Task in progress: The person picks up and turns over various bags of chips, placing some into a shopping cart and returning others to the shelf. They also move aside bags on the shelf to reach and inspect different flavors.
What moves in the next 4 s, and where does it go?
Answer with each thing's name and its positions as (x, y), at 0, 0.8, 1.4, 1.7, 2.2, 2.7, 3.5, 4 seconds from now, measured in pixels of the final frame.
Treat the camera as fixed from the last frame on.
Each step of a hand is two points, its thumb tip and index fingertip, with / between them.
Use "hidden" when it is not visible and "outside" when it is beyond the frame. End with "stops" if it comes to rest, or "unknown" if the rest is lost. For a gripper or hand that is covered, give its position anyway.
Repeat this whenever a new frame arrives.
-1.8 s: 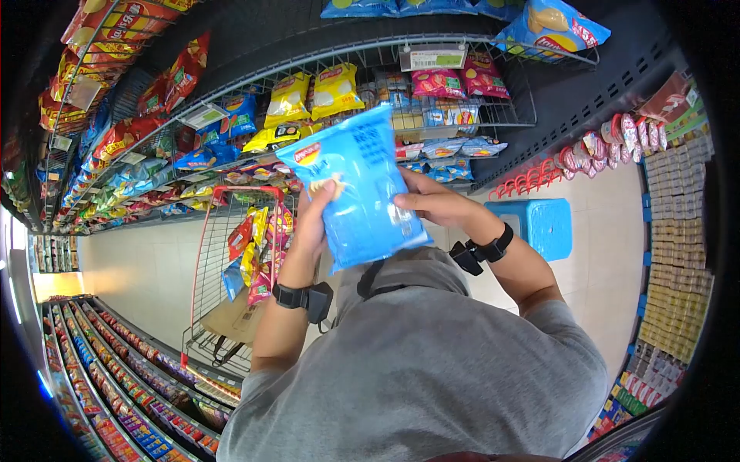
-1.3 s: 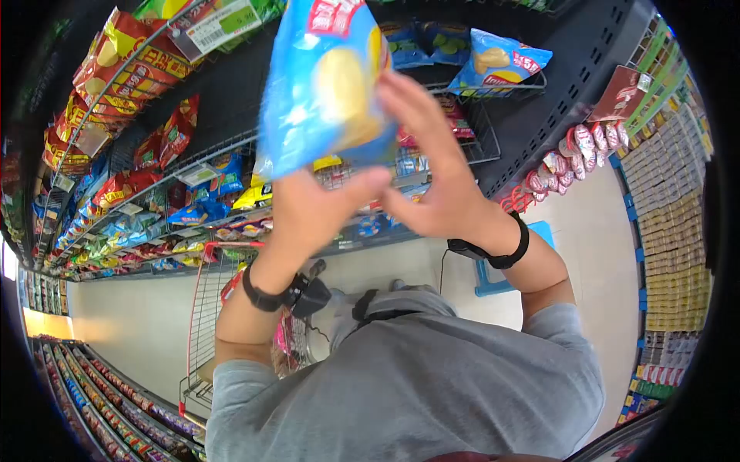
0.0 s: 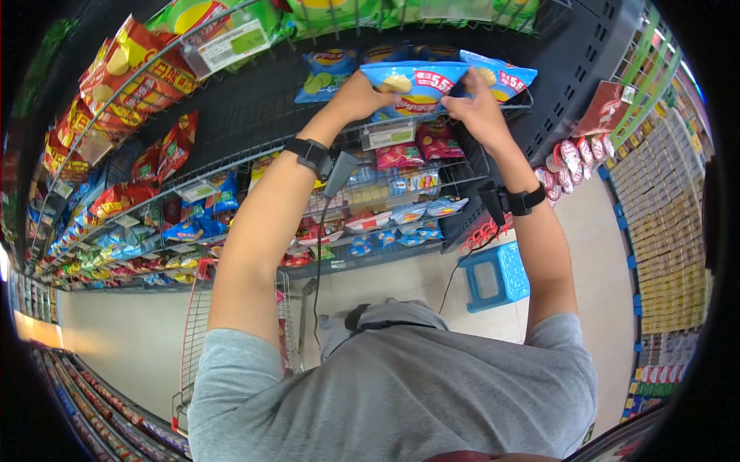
pink Lay's chip bag: (256, 335) (256, 335) (256, 335) (253, 332) (257, 333) (257, 329) (325, 247) (376, 232)
left hand: (397, 98)/(392, 75) (259, 341)/(259, 334) (275, 354)/(272, 350) (269, 339)/(261, 329) (274, 332)/(271, 324) (254, 331)/(254, 329) (289, 228)/(287, 216) (369, 237)/(358, 216)
right hand: (445, 99)/(471, 68) (129, 303)/(130, 301) (122, 295)/(121, 297) (211, 276)/(213, 276) (231, 286)/(229, 286) (257, 285)/(253, 285) (347, 248)/(340, 228) (394, 231)/(392, 218)

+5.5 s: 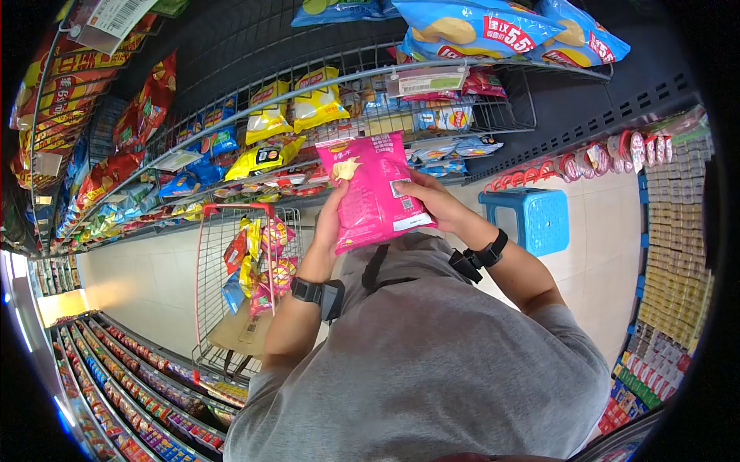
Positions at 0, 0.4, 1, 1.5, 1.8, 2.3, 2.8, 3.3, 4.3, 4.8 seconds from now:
pink Lay's chip bag: (373, 191) (380, 163) (425, 167) (490, 112) (492, 115) (500, 116) stops
red Lay's chip bag: (235, 252) (235, 252) (235, 252) (235, 252) (235, 252) (235, 252) (235, 252) (235, 252) (224, 252) (210, 246)
left hand: (345, 183)/(359, 179) (379, 187)/(363, 157) (416, 165)/(409, 141) (486, 123)/(478, 97) (492, 119)/(491, 111) (482, 115)/(481, 107) (346, 221)/(351, 212) (256, 282)/(256, 274) (213, 260)/(215, 259) (208, 302)/(207, 298)
right hand: (397, 184)/(390, 174) (395, 204)/(395, 161) (466, 154)/(462, 139) (526, 120)/(526, 106) (542, 118)/(538, 111) (550, 126)/(551, 118) (423, 191)/(418, 188) (256, 263)/(254, 264) (248, 249)/(249, 249) (186, 243)/(196, 239)

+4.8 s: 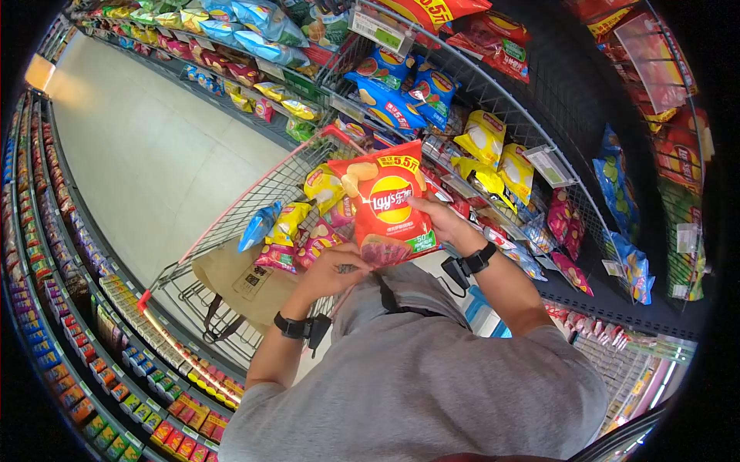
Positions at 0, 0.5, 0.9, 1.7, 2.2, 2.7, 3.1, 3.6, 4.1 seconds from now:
red Lay's chip bag: (387, 204) (424, 239) (501, 274) (535, 302) (523, 288) (506, 280) (482, 258) (423, 198) (547, 120)
left hand: (365, 277)/(365, 270) (425, 249)/(409, 221) (508, 273)/(504, 246) (546, 315)/(545, 296) (539, 294)/(532, 279) (519, 277)/(511, 268) (485, 258)/(477, 243) (438, 221)/(420, 194) (535, 143)/(536, 70)
right hand: (412, 195)/(395, 189) (447, 261)/(447, 225) (524, 283)/(521, 265) (561, 316)/(558, 296) (551, 301)/(543, 286) (540, 290)/(524, 277) (511, 271)/(500, 257) (458, 276)/(463, 233) (577, 194)/(590, 146)

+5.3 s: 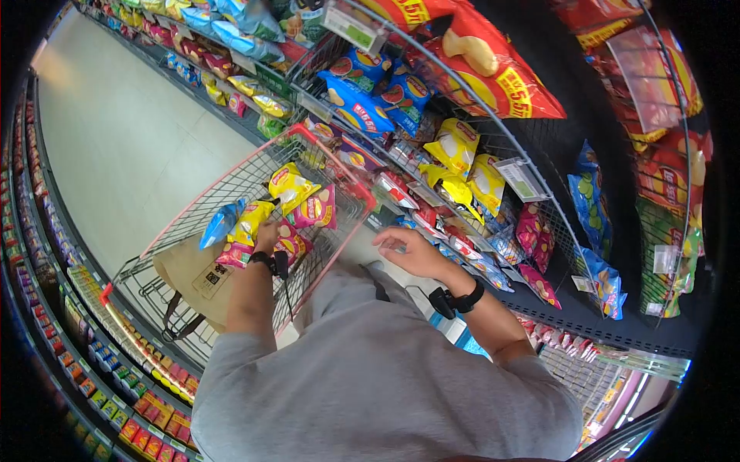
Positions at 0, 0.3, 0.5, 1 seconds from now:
yellow chip bag: (250, 222) (250, 222) (251, 216) (268, 199)
left hand: (277, 222)/(279, 225) (252, 232)/(257, 233) (248, 230)/(251, 233) (253, 206)/(253, 200)
right hand: (384, 255)/(377, 244) (386, 234)/(380, 228) (380, 237)/(375, 232) (374, 248)/(368, 241)

